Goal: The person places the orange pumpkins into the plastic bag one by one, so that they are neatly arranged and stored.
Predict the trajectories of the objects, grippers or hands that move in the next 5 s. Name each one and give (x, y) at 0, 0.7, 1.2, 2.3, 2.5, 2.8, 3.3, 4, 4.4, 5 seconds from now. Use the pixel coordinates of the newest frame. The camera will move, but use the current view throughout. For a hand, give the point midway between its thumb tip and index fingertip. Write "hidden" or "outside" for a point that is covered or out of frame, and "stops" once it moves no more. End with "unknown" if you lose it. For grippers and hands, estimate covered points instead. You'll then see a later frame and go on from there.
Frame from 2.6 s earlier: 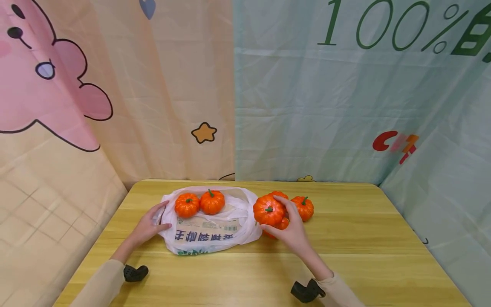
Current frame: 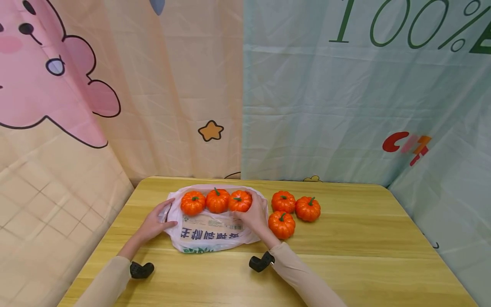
right hand: (237, 202) (239, 201) (241, 203) (239, 202) (240, 202) (240, 201) (246, 198) (266, 202) (284, 208) (317, 210)

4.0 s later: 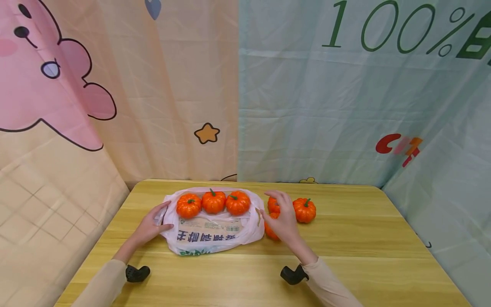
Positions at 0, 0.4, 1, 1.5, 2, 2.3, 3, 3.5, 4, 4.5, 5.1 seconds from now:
small orange pumpkin: (305, 211) (305, 211) (305, 211) (305, 211) (304, 210) (303, 210) (304, 210) (306, 214) (307, 213) (300, 210) (276, 212)
right hand: (262, 203) (280, 209) (312, 211) (312, 210) (306, 207) (305, 208) (306, 210) (309, 212) (309, 212) (301, 209) (276, 213)

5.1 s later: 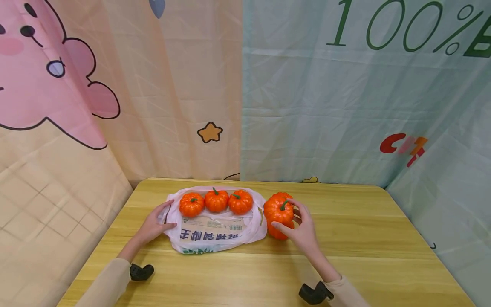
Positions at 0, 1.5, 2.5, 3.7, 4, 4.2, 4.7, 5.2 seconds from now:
small orange pumpkin: (279, 211) (216, 225) (199, 226) (193, 227) stops
right hand: (279, 213) (215, 224) (197, 224) (190, 226) (188, 227) (188, 227) (191, 227) (204, 225)

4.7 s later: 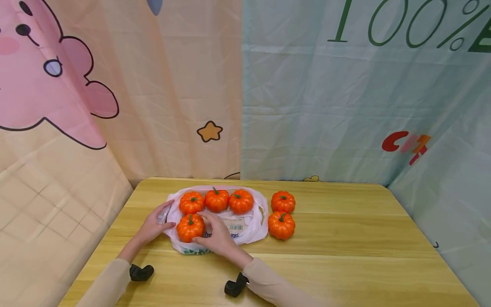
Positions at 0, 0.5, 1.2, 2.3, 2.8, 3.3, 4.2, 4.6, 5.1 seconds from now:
small orange pumpkin: (281, 225) (281, 225) (281, 225) (281, 225) (281, 225) (281, 226) (280, 224) (280, 221) (274, 216)
right hand: (191, 227) (204, 225) (235, 227) (280, 220) (282, 220) (282, 224) (280, 226) (280, 222) (273, 218)

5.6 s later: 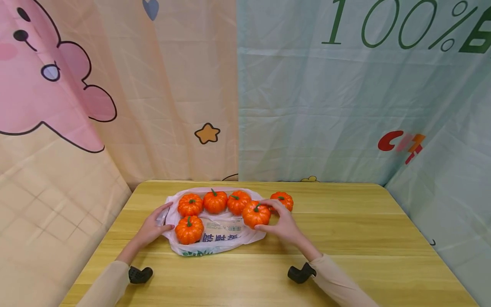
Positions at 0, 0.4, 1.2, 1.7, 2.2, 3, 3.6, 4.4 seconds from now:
small orange pumpkin: (256, 215) (243, 216) (224, 222) (219, 225) stops
right hand: (255, 216) (242, 215) (222, 222) (217, 225) (215, 227) (219, 229) (218, 228) (236, 220)

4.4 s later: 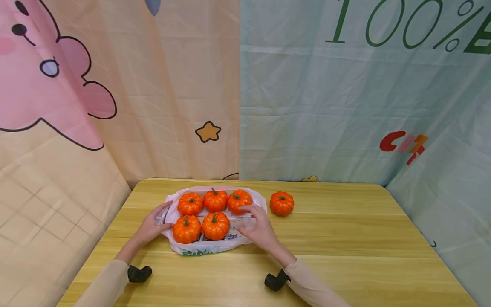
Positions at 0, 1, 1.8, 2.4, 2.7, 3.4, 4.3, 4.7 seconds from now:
small orange pumpkin: (282, 203) (282, 203) (281, 203) (281, 203) (282, 204) (283, 206) (256, 210) (246, 216)
right hand: (236, 220) (284, 197) (281, 202) (281, 202) (281, 203) (283, 206) (256, 211) (246, 218)

